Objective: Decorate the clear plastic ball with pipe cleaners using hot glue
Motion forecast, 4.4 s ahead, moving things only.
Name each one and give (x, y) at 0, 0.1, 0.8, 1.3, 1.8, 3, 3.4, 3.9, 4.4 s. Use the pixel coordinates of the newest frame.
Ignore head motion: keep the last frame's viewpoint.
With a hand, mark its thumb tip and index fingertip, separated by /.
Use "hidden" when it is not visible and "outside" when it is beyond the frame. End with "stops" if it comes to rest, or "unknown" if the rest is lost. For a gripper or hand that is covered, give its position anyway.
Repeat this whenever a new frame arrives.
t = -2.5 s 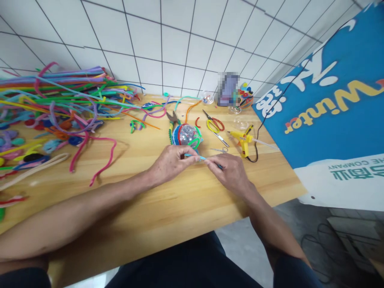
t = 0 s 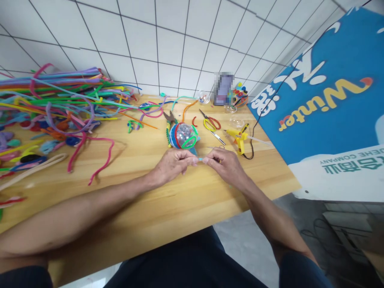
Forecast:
light blue pipe cleaner: (202, 159) (202, 157) (202, 152) (201, 156) (202, 152) (204, 134) stops
left hand: (201, 159)/(195, 166) (200, 156)/(195, 164) (199, 157)/(197, 162) (198, 154)/(195, 158) (194, 153)/(191, 155) (193, 148)/(189, 126) (194, 148)/(189, 126) (190, 144)/(191, 127) (191, 145)/(191, 127)
right hand: (202, 156)/(208, 166) (201, 155)/(210, 165) (203, 154)/(206, 158) (203, 158)/(207, 162) (204, 152)/(205, 156) (196, 136)/(199, 139) stops

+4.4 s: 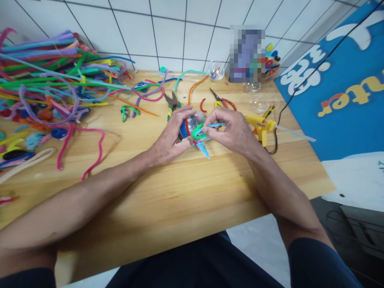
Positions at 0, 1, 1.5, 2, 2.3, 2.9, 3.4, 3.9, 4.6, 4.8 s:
light blue pipe cleaner: (216, 125) (216, 126) (216, 127) (215, 128) (215, 128) (216, 129) (216, 129) (215, 130) (209, 127) (207, 129)

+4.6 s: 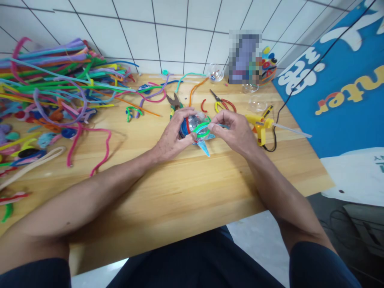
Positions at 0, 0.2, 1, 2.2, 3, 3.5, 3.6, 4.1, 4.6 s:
light blue pipe cleaner: (210, 126) (208, 128) (207, 129) (207, 129) stops
right hand: (208, 126)/(213, 128) (209, 127)/(212, 130) (208, 128)/(213, 132) stops

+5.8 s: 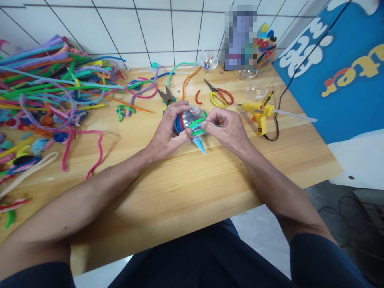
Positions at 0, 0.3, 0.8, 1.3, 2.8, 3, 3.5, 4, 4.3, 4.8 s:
light blue pipe cleaner: (200, 125) (202, 127) (221, 120) (217, 122) (215, 112) (222, 111) (218, 113) (217, 111) (218, 111) (216, 114)
yellow hot glue gun: (259, 110) (259, 110) (259, 110) (254, 109) (218, 137) (216, 140) (219, 139) (221, 138) (220, 138) (224, 137)
left hand: (193, 132)/(193, 111) (194, 132)/(192, 110) (193, 132)/(191, 109) (193, 133)/(190, 109) (191, 128)/(187, 105) stops
right hand: (202, 124)/(207, 127) (200, 127)/(210, 132) (249, 131)/(256, 130) (249, 117)/(253, 119) (222, 140)/(219, 128) (220, 142)/(216, 129) (223, 143)/(217, 129) (224, 141)/(219, 132) stops

